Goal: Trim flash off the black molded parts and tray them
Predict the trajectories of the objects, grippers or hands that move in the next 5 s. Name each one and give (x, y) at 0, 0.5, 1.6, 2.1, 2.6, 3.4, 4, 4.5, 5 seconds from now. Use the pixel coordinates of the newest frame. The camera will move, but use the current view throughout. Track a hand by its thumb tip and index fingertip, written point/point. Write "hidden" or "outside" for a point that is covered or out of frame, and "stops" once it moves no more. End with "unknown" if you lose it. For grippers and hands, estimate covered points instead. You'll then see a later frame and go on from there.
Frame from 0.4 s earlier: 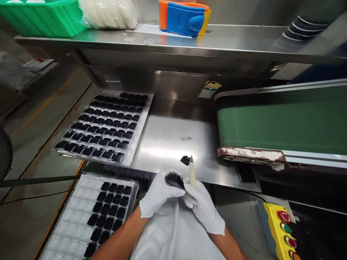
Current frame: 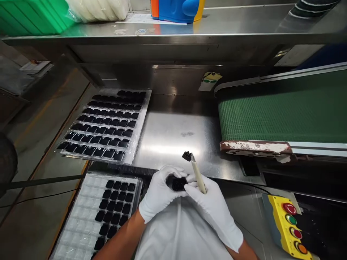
black molded part: (177, 183) (177, 188) (179, 196) (176, 189) (174, 178) (176, 157) (184, 160) (188, 157) hidden
black molded part: (187, 156) (187, 156) (187, 156) (187, 156) (187, 156) (188, 157) (192, 160) (197, 162) (197, 162)
cream utility knife: (197, 174) (173, 208) (186, 197) (179, 192) (184, 186) (212, 156) stops
left hand: (189, 193)/(180, 180) (189, 196)/(186, 183) (190, 204)/(185, 194) (185, 191)/(184, 186) (182, 178)/(177, 174) (173, 157)/(173, 157) (182, 168)/(186, 159) (187, 159)/(184, 154) (340, 255)/(326, 241)
right hand: (183, 185)/(185, 184) (189, 194)/(179, 197) (207, 208)/(188, 187) (203, 208)/(182, 185) (192, 191)/(185, 179) (187, 161)/(187, 157) (191, 166)/(190, 160) (204, 176)/(204, 163) outside

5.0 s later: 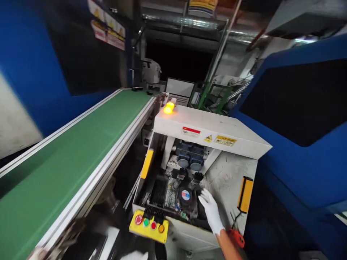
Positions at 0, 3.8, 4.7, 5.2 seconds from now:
black molded part: hidden hidden (173, 182) (184, 172)
black molded part: hidden hidden (195, 187) (198, 177)
right hand: (198, 197)/(196, 191) outside (192, 189)/(191, 179) (198, 179)/(195, 169)

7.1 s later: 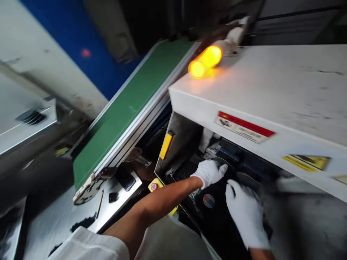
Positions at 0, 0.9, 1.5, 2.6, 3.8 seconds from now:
black molded part: hidden (49, 253) (48, 257) outside outside
black molded part: (113, 196) (113, 196) (100, 213) outside outside
left hand: (220, 166)/(215, 172) (78, 251)/(77, 250) (57, 255)/(60, 248) outside outside

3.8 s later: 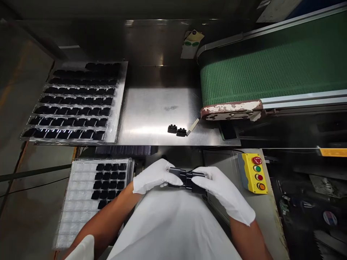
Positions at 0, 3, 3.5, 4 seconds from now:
black molded part: (177, 177) (235, 255) (227, 247) (221, 251)
black molded part: (196, 181) (207, 135) stops
left hand: (183, 185)/(179, 185) (220, 249)/(229, 243) (213, 238)/(222, 238) (211, 252)/(220, 245)
right hand: (190, 178)/(190, 183) outside outside outside

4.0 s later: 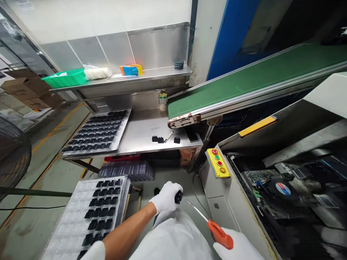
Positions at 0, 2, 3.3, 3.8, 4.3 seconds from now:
black molded part: (178, 196) (143, 154) hidden hidden hidden
left hand: (175, 205)/(180, 197) (146, 156)/(147, 155) (108, 111)/(106, 112) unknown

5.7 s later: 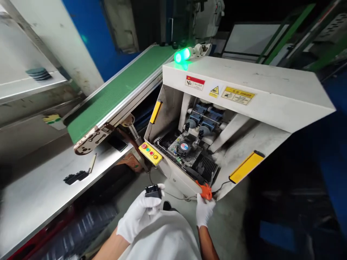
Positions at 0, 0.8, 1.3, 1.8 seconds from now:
black molded part: (153, 192) (150, 189) (142, 190) (138, 189)
orange air blow gun: hidden (175, 208) (169, 200) (163, 202)
left hand: (160, 202)/(162, 185) (145, 190)/(151, 188) (135, 194)/(147, 184) (140, 190)/(142, 185)

